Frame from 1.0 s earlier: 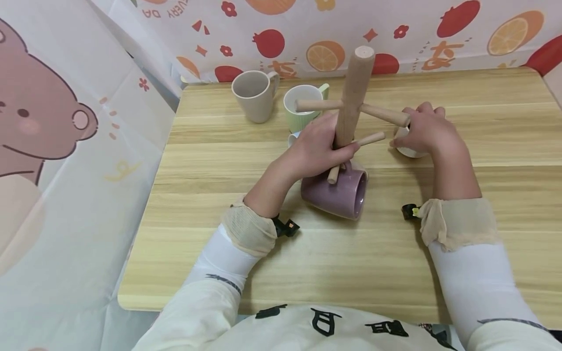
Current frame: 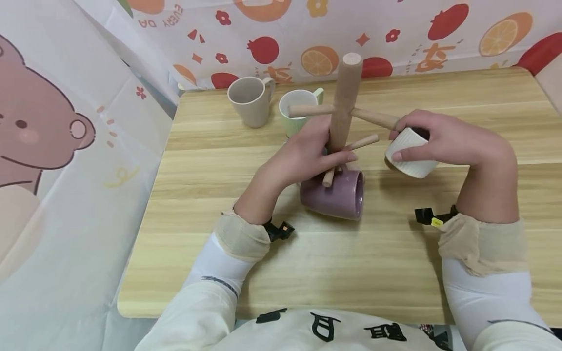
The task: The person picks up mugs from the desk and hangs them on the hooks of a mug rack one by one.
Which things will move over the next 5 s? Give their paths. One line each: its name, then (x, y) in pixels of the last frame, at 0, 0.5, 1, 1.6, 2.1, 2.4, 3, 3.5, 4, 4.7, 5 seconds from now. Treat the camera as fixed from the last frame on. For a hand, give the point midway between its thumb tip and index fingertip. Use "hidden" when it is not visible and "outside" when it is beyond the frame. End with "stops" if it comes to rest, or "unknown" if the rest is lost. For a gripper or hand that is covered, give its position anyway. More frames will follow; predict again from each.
white ribbed mug: (412, 154) (412, 176) (413, 202) (431, 174) (407, 164) (410, 161) (413, 166) hidden hidden (410, 151) (396, 151)
left hand: (336, 148) (317, 168) (349, 184) (356, 168) (376, 184) (379, 187) (388, 181) (359, 193) (322, 161) (328, 131) (335, 131)
right hand: (380, 150) (392, 182) (399, 219) (442, 204) (416, 184) (422, 170) (408, 148) unknown

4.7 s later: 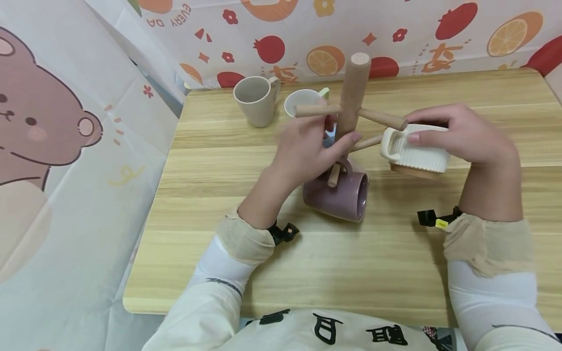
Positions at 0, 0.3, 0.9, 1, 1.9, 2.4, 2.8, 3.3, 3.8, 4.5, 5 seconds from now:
white ribbed mug: (418, 150) (403, 151) (395, 150) (393, 149) (380, 152) (376, 153) (373, 153) (372, 150) (367, 156) (367, 156) hidden
left hand: (336, 130) (343, 130) (342, 133) (343, 133) (347, 132) (349, 128) (350, 133) (347, 138) (345, 138) (345, 138) (317, 135)
right hand: (393, 133) (382, 137) (377, 137) (375, 131) (355, 121) (352, 121) (348, 124) (351, 115) (354, 99) (324, 97) (329, 96)

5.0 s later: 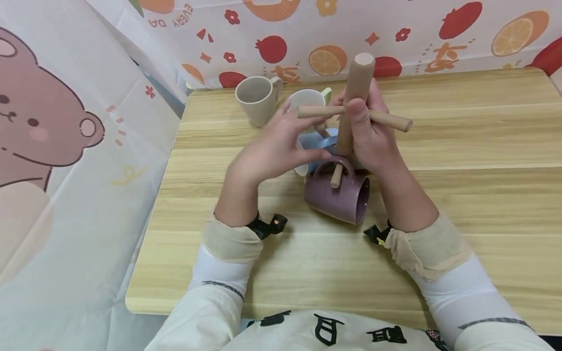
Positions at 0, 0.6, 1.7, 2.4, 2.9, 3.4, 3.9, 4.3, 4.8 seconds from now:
light green ribbed mug: (307, 102) (307, 102) (312, 108) (315, 78) (286, 48) (258, 61) (247, 111) (265, 130) (276, 136)
left hand: (320, 136) (273, 100) (312, 117) (303, 73) (266, 45) (229, 63) (200, 104) (232, 121) (253, 120)

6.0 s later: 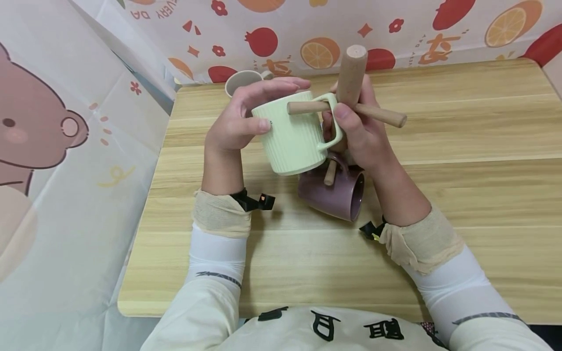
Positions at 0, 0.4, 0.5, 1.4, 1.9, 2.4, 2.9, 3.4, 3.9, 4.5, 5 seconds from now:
light green ribbed mug: (292, 133) (297, 129) (299, 129) (301, 131) stops
left hand: (270, 105) (275, 95) (278, 96) (285, 94) (287, 97) (290, 91) (289, 93) (284, 82) (296, 103) stops
right hand: (321, 96) (320, 96) (320, 95) (320, 94) (320, 97) (322, 89) (320, 91) (333, 80) (344, 68) (339, 72) (342, 72)

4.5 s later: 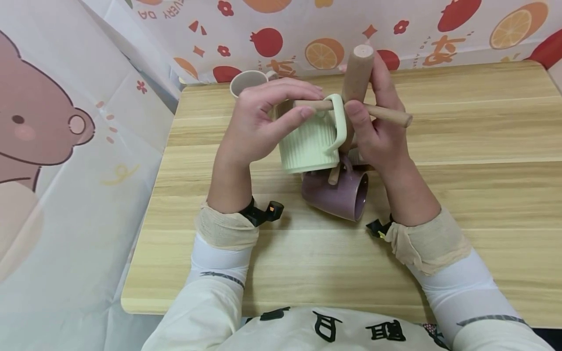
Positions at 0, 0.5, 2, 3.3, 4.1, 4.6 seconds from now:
smooth beige mug: (248, 84) (248, 84) (248, 84) (248, 84) (263, 96) (255, 86)
left hand: (301, 104) (303, 102) (299, 77) (257, 65) (256, 82) (242, 76)
right hand: (344, 73) (347, 73) (314, 98) (321, 98) stops

